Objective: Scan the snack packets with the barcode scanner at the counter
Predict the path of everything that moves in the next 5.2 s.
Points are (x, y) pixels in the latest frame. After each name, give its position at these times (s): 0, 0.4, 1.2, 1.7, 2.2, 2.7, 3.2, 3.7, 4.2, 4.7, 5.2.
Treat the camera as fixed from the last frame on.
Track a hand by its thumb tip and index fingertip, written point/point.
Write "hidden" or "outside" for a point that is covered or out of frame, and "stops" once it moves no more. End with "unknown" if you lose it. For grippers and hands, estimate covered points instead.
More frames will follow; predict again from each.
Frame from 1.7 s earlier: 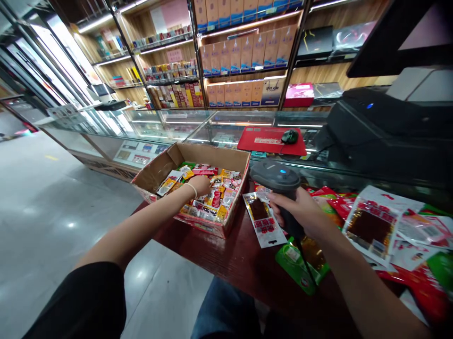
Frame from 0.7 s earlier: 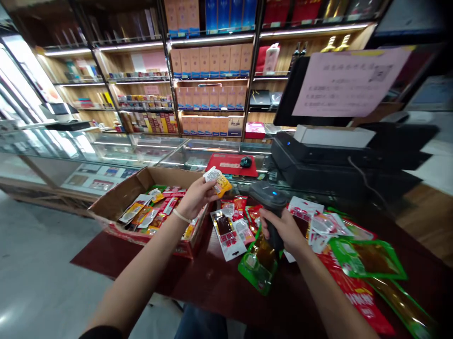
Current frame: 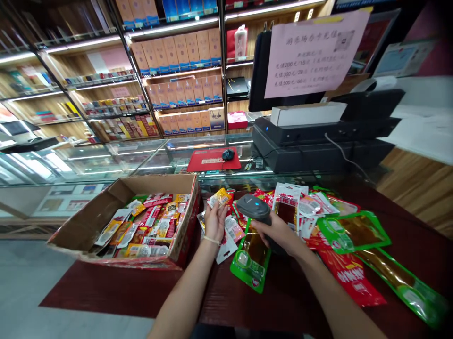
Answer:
black barcode scanner: (258, 216) (253, 219) (270, 209) (227, 195) (198, 199) (202, 197) (212, 194) (225, 188) (265, 190) (270, 205) (263, 214)
small white and orange snack packet: hidden hidden hidden hidden hidden (161, 233) (157, 204) (155, 191) (207, 179) (229, 197) (226, 199)
white snack pouch with red print: hidden hidden hidden hidden hidden hidden (163, 198) (156, 214) stops
left hand: (219, 201)/(216, 201) (213, 200)/(211, 204) (228, 202)/(227, 197) (166, 194)/(168, 188) (155, 248)/(159, 237) (158, 242)/(152, 241) (151, 210)/(152, 207) (145, 190)/(145, 193) (210, 192)/(205, 183) (227, 203)/(223, 199) (223, 205)/(221, 200)
right hand: (250, 220)/(254, 216) (244, 228)/(252, 230) (260, 213)/(269, 225) (216, 202)/(225, 205) (188, 208)/(202, 212) (191, 204)/(204, 211) (201, 200)/(210, 202) (215, 195)/(221, 197) (254, 194)/(260, 199) (262, 209)/(269, 213) (254, 221)/(264, 229)

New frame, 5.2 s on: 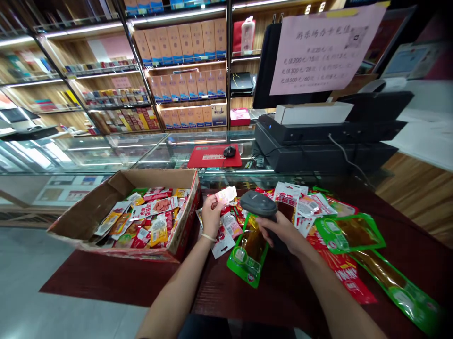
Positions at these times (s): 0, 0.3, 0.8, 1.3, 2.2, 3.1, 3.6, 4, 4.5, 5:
black barcode scanner: (263, 212) (269, 208) (257, 196) (203, 189) (202, 188) (271, 192) (275, 196) (270, 197) (263, 201) (259, 204)
white snack pouch with red print: (156, 207) (156, 207) (156, 207) (156, 207) (161, 204) (216, 179) (223, 207) (219, 207) (221, 201) (223, 202)
left hand: (223, 201)/(220, 197) (220, 202)/(219, 197) (215, 191)/(213, 186) (130, 178)/(127, 171) (152, 220)/(156, 197) (213, 182)/(213, 180) (223, 202)/(219, 199) (215, 201)/(232, 206) (221, 206)/(219, 203) (222, 206)/(221, 202)
right hand: (254, 218)/(263, 227) (261, 212)/(269, 222) (247, 202)/(256, 212) (191, 195)/(201, 197) (192, 195)/(202, 201) (261, 195)/(266, 203) (266, 197)/(272, 208) (261, 199)/(267, 211) (255, 205)/(261, 208) (251, 210)/(260, 214)

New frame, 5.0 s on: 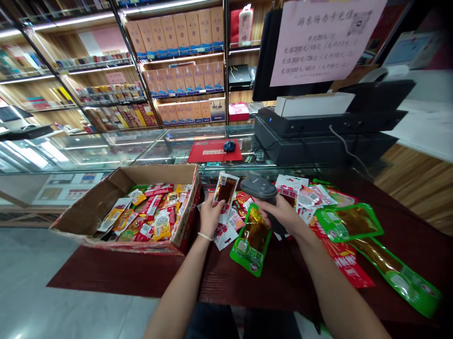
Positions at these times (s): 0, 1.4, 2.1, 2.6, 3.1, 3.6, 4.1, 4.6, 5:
black barcode scanner: (262, 196) (208, 177) (204, 179) (225, 171) (275, 183) (316, 217) (308, 214) (282, 199) (240, 187)
white snack pouch with red print: (224, 196) (226, 222) stops
small yellow and white snack packet: hidden hidden (167, 211) (159, 187) (203, 178) (251, 193) (237, 192) (236, 205) (236, 205)
left hand: (224, 200)/(223, 196) (155, 198)/(156, 196) (164, 218)/(159, 214) (154, 187)/(149, 187) (198, 180)/(200, 174) (252, 191)/(251, 191) (239, 192)/(238, 187) (234, 194)/(238, 187) (160, 185)/(166, 180)
right hand: (254, 202)/(263, 206) (197, 183)/(207, 191) (193, 184)/(205, 190) (217, 176)/(223, 182) (263, 190)/(270, 201) (304, 226)/(310, 230) (296, 219)/(306, 230) (271, 207)/(279, 217) (227, 201)/(241, 208)

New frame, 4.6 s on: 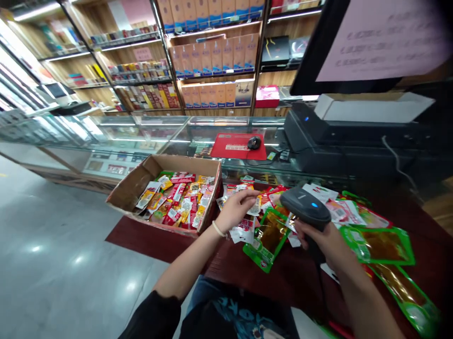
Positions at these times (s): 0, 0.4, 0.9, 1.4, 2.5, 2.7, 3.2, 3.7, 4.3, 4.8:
black barcode scanner: (306, 215) (264, 197) (228, 186) (243, 182) (271, 200) (273, 204) (308, 209) (311, 212) (260, 201) (243, 199)
long red snack packet: hidden hidden (182, 177) (185, 178) (212, 164) (218, 168) (235, 176) (256, 214) stops
left hand: (257, 201)/(261, 193) (191, 182)/(195, 177) (178, 189)/(174, 189) (184, 189)/(181, 187) (211, 166)/(209, 164) (219, 170)/(217, 167) (243, 183)/(237, 178) (246, 183)/(242, 179) (194, 181)/(192, 180) (186, 208)/(190, 202)
right hand: (293, 221)/(299, 230) (251, 207)/(263, 216) (216, 193)/(230, 201) (233, 188)/(243, 194) (259, 208)/(268, 210) (262, 214)/(267, 212) (295, 212)/(299, 217) (298, 215)/(302, 224) (248, 209)/(257, 218) (233, 206)/(241, 213)

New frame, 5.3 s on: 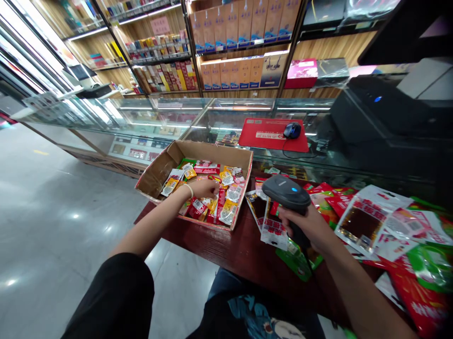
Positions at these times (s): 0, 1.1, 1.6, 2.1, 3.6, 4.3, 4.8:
black barcode scanner: (289, 201) (341, 207) (357, 183) (337, 171) (311, 169) (327, 170) (309, 177)
small yellow and white snack packet: hidden (280, 164) (280, 161) (284, 179) (284, 179) (284, 179) hidden
small yellow snack packet with black lettering: hidden hidden hidden hidden (225, 158) (246, 147) (246, 151)
left hand: (215, 198)/(213, 194) (274, 169)/(269, 164) (278, 164)/(272, 161) (258, 154)/(255, 153) (225, 151)/(223, 156) (251, 150)/(244, 135) (251, 150)/(245, 139)
right hand: (276, 208)/(283, 216) (326, 216)/(333, 212) (345, 192)/(349, 196) (325, 177)/(330, 184) (310, 177)/(308, 181) (317, 178)/(319, 184) (303, 186)/(305, 188)

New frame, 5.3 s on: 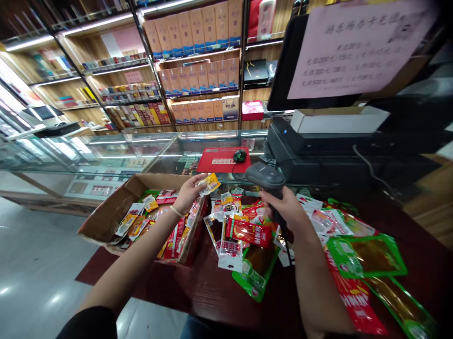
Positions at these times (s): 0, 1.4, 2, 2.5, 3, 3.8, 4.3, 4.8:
black barcode scanner: (268, 183) (220, 193) (206, 195) (221, 195) (249, 193) (251, 212) (279, 206) (264, 204)
small yellow snack packet with black lettering: (209, 184) (235, 219) (235, 219) (235, 219) (235, 219) (235, 219) hidden hidden
red snack packet with white stripe: hidden (171, 197) (171, 197) (174, 193) (203, 178) (216, 175) (238, 211) (238, 211)
left hand: (208, 184)/(207, 175) (174, 208)/(173, 207) (177, 230)/(181, 221) (164, 190)/(161, 191) (188, 181)/(183, 182) (211, 184)/(207, 179) (224, 207)/(228, 196) (202, 191)/(203, 187)
right hand: (259, 192)/(265, 195) (212, 203)/(222, 205) (198, 205)/(207, 205) (212, 203)/(221, 205) (240, 201)/(248, 204) (244, 224)/(247, 216) (267, 212)/(276, 216) (251, 215)/(264, 222)

